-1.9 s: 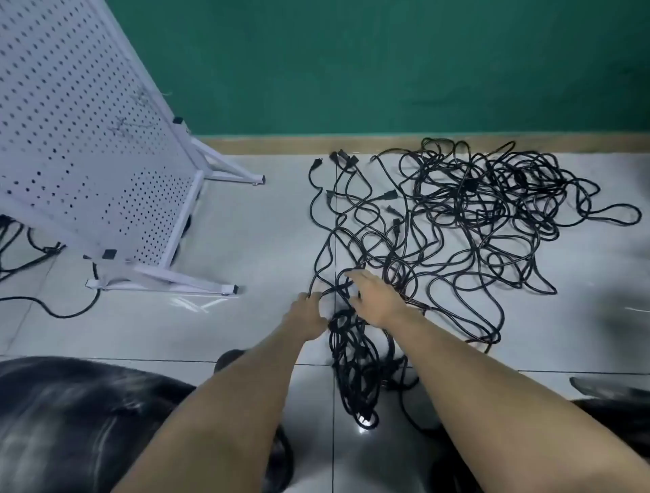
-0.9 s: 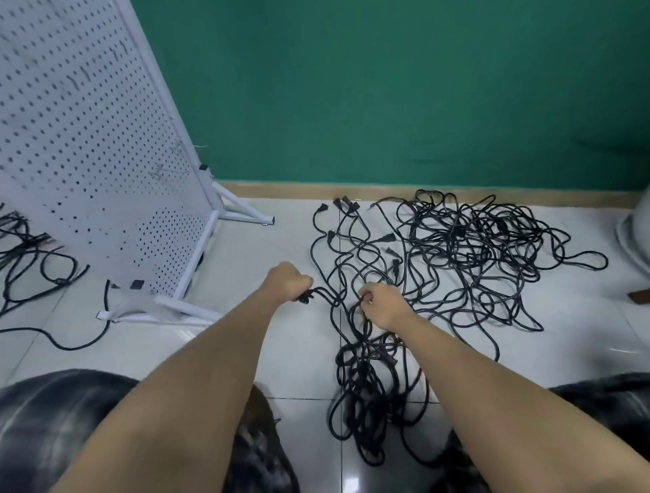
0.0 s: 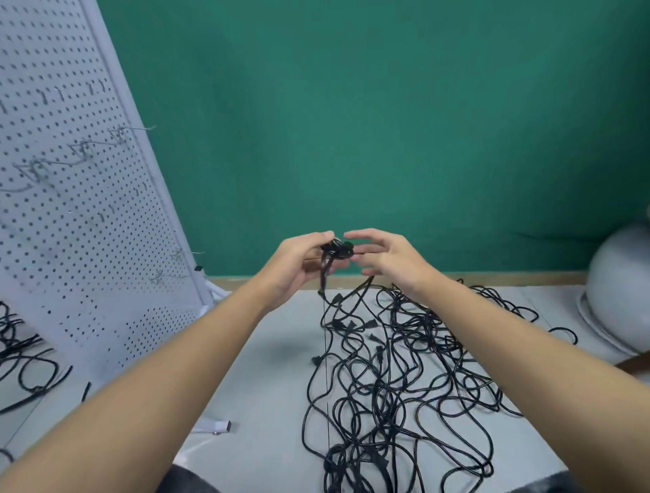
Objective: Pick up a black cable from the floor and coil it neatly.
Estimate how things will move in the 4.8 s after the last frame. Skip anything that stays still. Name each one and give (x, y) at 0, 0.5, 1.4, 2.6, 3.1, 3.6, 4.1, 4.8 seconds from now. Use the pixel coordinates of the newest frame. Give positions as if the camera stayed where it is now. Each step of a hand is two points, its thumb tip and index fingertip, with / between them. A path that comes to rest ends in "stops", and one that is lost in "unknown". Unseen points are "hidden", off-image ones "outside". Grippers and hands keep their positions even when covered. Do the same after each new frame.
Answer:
black power cable: (336, 252) (355, 246) (361, 250) (357, 243) (358, 222) (382, 223) (360, 242) (345, 248)
left hand: (331, 238)/(341, 247) (355, 247)/(363, 232) (359, 246)/(348, 251) (349, 241)/(354, 253) (343, 220)/(348, 225) (376, 283)/(375, 284) (354, 224)/(356, 226) (316, 245)/(313, 259)
right hand: (355, 262)/(344, 240) (362, 256)/(372, 263) (369, 241)/(373, 258) (397, 217)/(379, 253) (366, 263)/(362, 263) (378, 227)/(375, 235) (367, 308)/(361, 272) (391, 263)/(379, 268)

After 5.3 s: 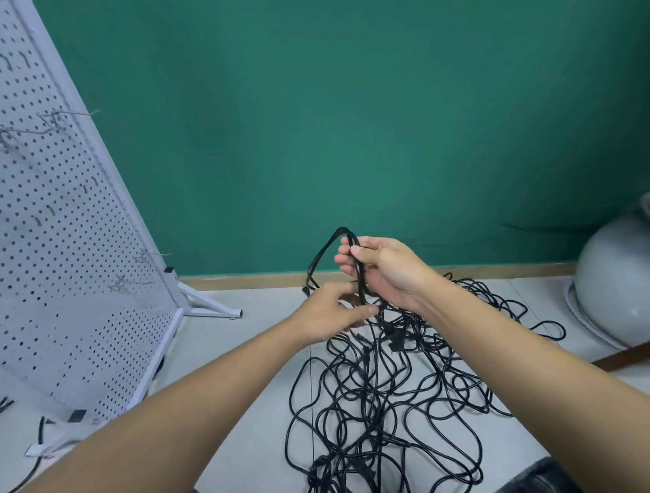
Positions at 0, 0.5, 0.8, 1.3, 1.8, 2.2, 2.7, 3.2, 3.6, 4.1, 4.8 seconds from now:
black power cable: (345, 249) (347, 270) (335, 262) (329, 247) (320, 254) (334, 251) (330, 270) (332, 263) (341, 275) (352, 260) (352, 282)
left hand: (377, 307)/(373, 302) (351, 276)/(354, 276) (324, 254)/(326, 257) (320, 239)/(307, 248) (317, 247)/(321, 244) (317, 227)/(321, 227) (306, 238)/(312, 230) (306, 230)/(321, 221) (328, 272)/(342, 240) (324, 301)/(332, 261) (334, 265)/(335, 269)
right hand: (349, 253)/(340, 246) (376, 284)/(364, 280) (371, 302)/(362, 302) (375, 275)/(354, 269) (378, 258)/(361, 255) (367, 260)/(349, 249) (345, 280)/(327, 270) (328, 266)/(334, 279) (336, 273)/(346, 292) (342, 256)/(338, 265) (362, 281)/(351, 288)

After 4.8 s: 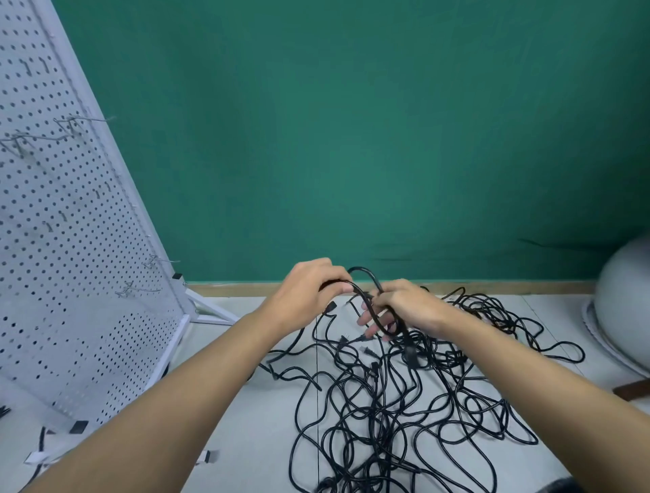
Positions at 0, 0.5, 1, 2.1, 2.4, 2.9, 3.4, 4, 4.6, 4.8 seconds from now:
black power cable: (368, 300) (359, 301) (360, 286) (383, 263) (390, 271) (368, 286) (367, 301) (376, 297) (390, 276) (393, 274)
left hand: (349, 282)/(350, 286) (343, 281)/(345, 276) (325, 281)/(324, 285) (347, 350)/(356, 351) (338, 317)/(333, 326) (345, 275)/(339, 277) (339, 288)/(329, 285) (323, 264)/(324, 271) (335, 308)/(329, 299) (333, 313)/(324, 297)
right hand: (377, 299)/(366, 306) (343, 310)/(346, 315) (361, 287)/(362, 306) (375, 245)/(375, 260) (383, 260)/(385, 274) (359, 264)/(361, 294) (356, 298)/(366, 314) (366, 293)/(367, 308) (382, 264)/(381, 273) (386, 260)/(384, 268)

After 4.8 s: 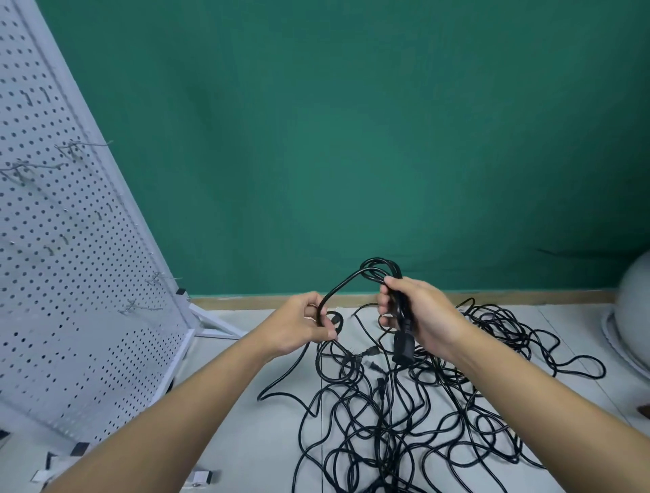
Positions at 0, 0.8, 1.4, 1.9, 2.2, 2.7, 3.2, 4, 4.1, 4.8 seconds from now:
black power cable: (391, 295) (375, 302) (374, 295) (377, 305) (367, 307) (363, 308) (378, 286) (365, 322) (360, 326) (369, 303)
left hand: (330, 335)/(321, 318) (304, 267)/(307, 267) (336, 289)/(335, 300) (333, 296)/(324, 313) (337, 291)/(341, 293) (337, 285)/(334, 288) (331, 318)/(341, 331) (352, 307)/(341, 302) (354, 311)/(343, 300) (333, 285)/(336, 303)
right hand: (383, 279)/(382, 289) (365, 298)/(367, 316) (366, 288)/(359, 304) (367, 302)/(367, 316) (357, 307)/(354, 320) (355, 317)/(356, 325) (365, 287)/(369, 301) (355, 319)/(348, 327) (349, 329)/(346, 337) (363, 299)/(359, 308)

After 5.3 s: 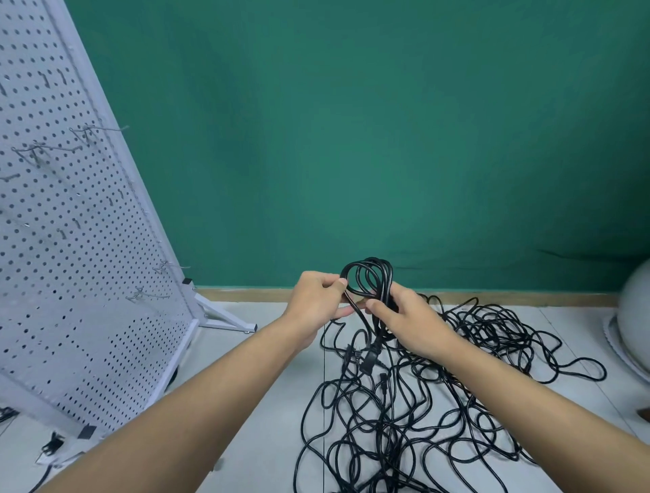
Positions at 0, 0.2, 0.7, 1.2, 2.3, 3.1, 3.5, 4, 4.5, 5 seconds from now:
black power cable: (374, 295) (373, 298) (380, 290) (404, 266) (378, 304) (370, 298) (377, 299) (391, 277) (407, 269) (391, 299)
left hand: (343, 280)/(356, 289) (347, 280)/(350, 282) (354, 269)/(355, 272) (348, 339)/(349, 332) (339, 287)/(342, 285) (338, 274)/(341, 274) (357, 285)/(351, 276) (358, 317)/(373, 315) (369, 351)/(372, 353) (360, 336)/(357, 317)
right hand: (367, 298)/(357, 292) (367, 302)/(359, 301) (367, 294)/(374, 307) (395, 266)/(393, 272) (370, 308)/(375, 319) (362, 304)/(356, 301) (370, 299)/(367, 299) (382, 276)/(379, 280) (397, 265)/(395, 269) (381, 299)/(384, 303)

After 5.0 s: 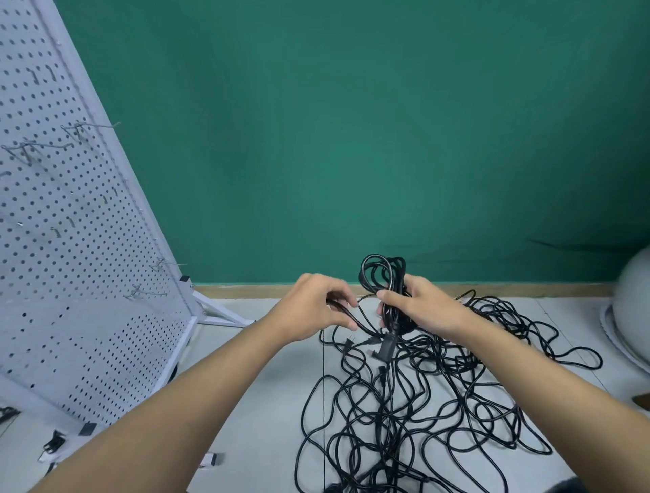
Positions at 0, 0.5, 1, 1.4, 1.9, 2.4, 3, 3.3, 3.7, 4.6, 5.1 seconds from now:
black power cable: (387, 292) (376, 308) (376, 321) (377, 319) (360, 331) (368, 280) (375, 298) (350, 321) (350, 312) (368, 274) (379, 282)
left hand: (357, 329)/(353, 310) (364, 314)/(355, 292) (352, 298)/(366, 289) (333, 295)/(335, 308) (349, 306)/(346, 308) (353, 300)/(356, 315) (374, 304)/(361, 306) (361, 309)/(338, 289) (350, 295)/(322, 281) (340, 287)/(342, 292) (371, 291)/(372, 288)
right hand: (378, 292)/(381, 295) (356, 310)/(355, 310) (369, 332)/(374, 334) (374, 329)/(379, 335) (358, 353)/(368, 349) (364, 303)/(371, 259) (378, 317)/(375, 293) (358, 340)/(344, 307) (362, 329)/(339, 282) (371, 293)/(371, 258) (372, 295)/(380, 263)

